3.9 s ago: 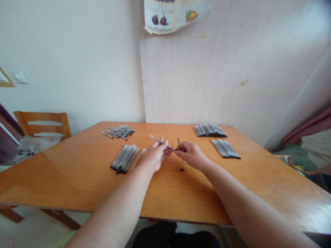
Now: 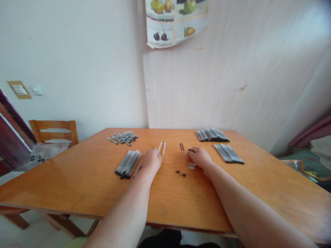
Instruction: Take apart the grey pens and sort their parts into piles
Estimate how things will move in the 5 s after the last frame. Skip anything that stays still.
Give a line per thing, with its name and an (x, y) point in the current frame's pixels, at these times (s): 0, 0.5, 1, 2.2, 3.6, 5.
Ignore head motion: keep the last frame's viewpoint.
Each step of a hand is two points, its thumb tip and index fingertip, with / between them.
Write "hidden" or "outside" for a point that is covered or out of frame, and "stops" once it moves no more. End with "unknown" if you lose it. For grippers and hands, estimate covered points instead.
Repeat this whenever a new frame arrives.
grey pen barrel: (139, 171) (139, 171) (139, 171) hidden (152, 154) (174, 151)
clear pen cap: hidden hidden hidden hidden (154, 150) (201, 138)
left hand: (158, 155)/(157, 156) (160, 153)/(159, 154) (165, 152)/(159, 152) (163, 148)/(159, 149) (150, 157)/(148, 159) (177, 149)/(178, 151)
right hand: (189, 153)/(188, 154) (192, 150)/(190, 153) (193, 149)/(192, 152) (193, 149)/(192, 154) (193, 149)/(192, 153) (203, 136)/(200, 141)

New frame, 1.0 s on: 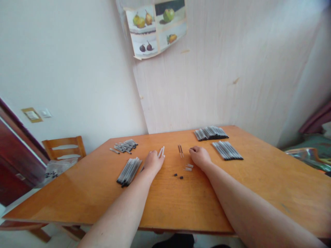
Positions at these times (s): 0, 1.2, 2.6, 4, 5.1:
grey pen barrel: (142, 169) hidden (148, 161) (166, 156) (161, 152)
clear pen cap: hidden hidden (152, 156) (195, 139) (183, 153)
left hand: (164, 156)/(158, 157) (162, 152)/(158, 154) (149, 163)/(147, 165) (172, 153)/(174, 155) (164, 149)/(164, 147)
right hand: (191, 151)/(190, 153) (190, 150)/(190, 155) (190, 150)/(190, 154) (196, 137)/(195, 142) (183, 153)/(185, 157)

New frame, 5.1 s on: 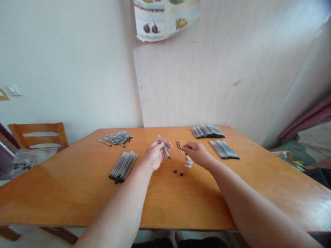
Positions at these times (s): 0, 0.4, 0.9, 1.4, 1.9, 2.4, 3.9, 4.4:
small black pen end plug: (169, 158) (173, 156) (177, 150) (176, 152) (177, 152) (177, 152) (178, 153) (180, 168)
right hand: (184, 149)/(185, 153) (174, 156)/(175, 162) (177, 151)/(179, 156) (177, 151)/(178, 158) (177, 153)/(178, 157) (176, 154)/(178, 154) (178, 156)/(178, 157) (183, 169)/(182, 170)

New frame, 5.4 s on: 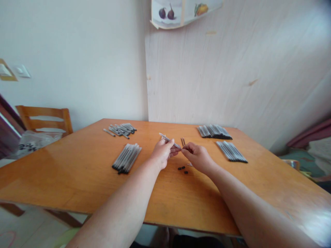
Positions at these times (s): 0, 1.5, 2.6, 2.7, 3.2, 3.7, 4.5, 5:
grey pen barrel: (170, 141) (155, 138) (156, 140) (158, 141) stops
thin ink refill: (180, 149) (190, 145) hidden hidden hidden hidden (184, 142) (184, 142)
left hand: (175, 140)/(173, 143) (156, 144)/(155, 142) (156, 146)/(156, 144) (156, 146)/(156, 145) (158, 146)/(157, 145) (158, 145)/(157, 144) (171, 147)/(173, 148) (187, 144)/(181, 145)
right hand: (184, 151)/(184, 153) (195, 149)/(194, 149) unknown

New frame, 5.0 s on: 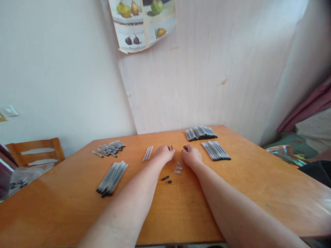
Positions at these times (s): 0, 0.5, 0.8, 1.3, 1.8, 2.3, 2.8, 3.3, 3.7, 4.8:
grey pen: hidden hidden hidden hidden hidden (115, 169) (120, 173) (129, 170) (131, 165) (151, 165)
clear pen cap: hidden hidden hidden hidden hidden hidden hidden (132, 166) (134, 160) (159, 159)
left hand: (173, 152)/(169, 154) (170, 152)/(168, 152) (171, 150)/(170, 150) (171, 151)/(170, 152) (151, 154)/(149, 153) (126, 165)/(125, 165) (125, 169)/(124, 170) (129, 169)/(128, 170) (131, 165)/(130, 167) (158, 163)/(161, 167)
right hand: (184, 151)/(184, 149) (184, 151)/(184, 149) (184, 150)/(184, 149) (184, 150)/(184, 149) (184, 151)/(184, 149) (185, 152)/(185, 149) (185, 151)/(184, 149) (184, 151)/(184, 150) (184, 150)/(183, 148) (160, 159)/(159, 163)

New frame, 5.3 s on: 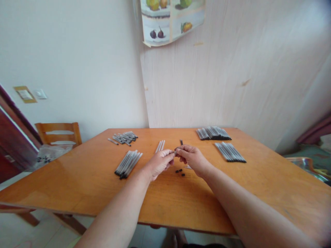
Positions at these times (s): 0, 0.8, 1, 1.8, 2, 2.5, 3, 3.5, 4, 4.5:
grey pen: (170, 155) (170, 154) (170, 155) (172, 156) (171, 157) (165, 160) (161, 155) (162, 151) (163, 149) (163, 147)
clear pen cap: (177, 152) (176, 151) (176, 152) (178, 150) (178, 150) (191, 142) (187, 156) (187, 160) hidden hidden
left hand: (176, 153)/(177, 159) (178, 154)/(177, 160) (178, 154)/(178, 159) (178, 155)/(177, 158) (177, 154)/(176, 158) (171, 151)/(171, 154) (163, 149)/(165, 149) (162, 148)/(164, 146) (163, 146)/(164, 145) (167, 148)/(167, 147)
right hand: (177, 151)/(176, 154) (177, 151)/(176, 155) (177, 151)/(176, 155) (181, 146)/(182, 153) (181, 146)/(182, 152) (192, 144)/(191, 144) (190, 155)/(190, 157) (192, 158)/(193, 160) (176, 158)/(177, 165) (175, 156)/(176, 160)

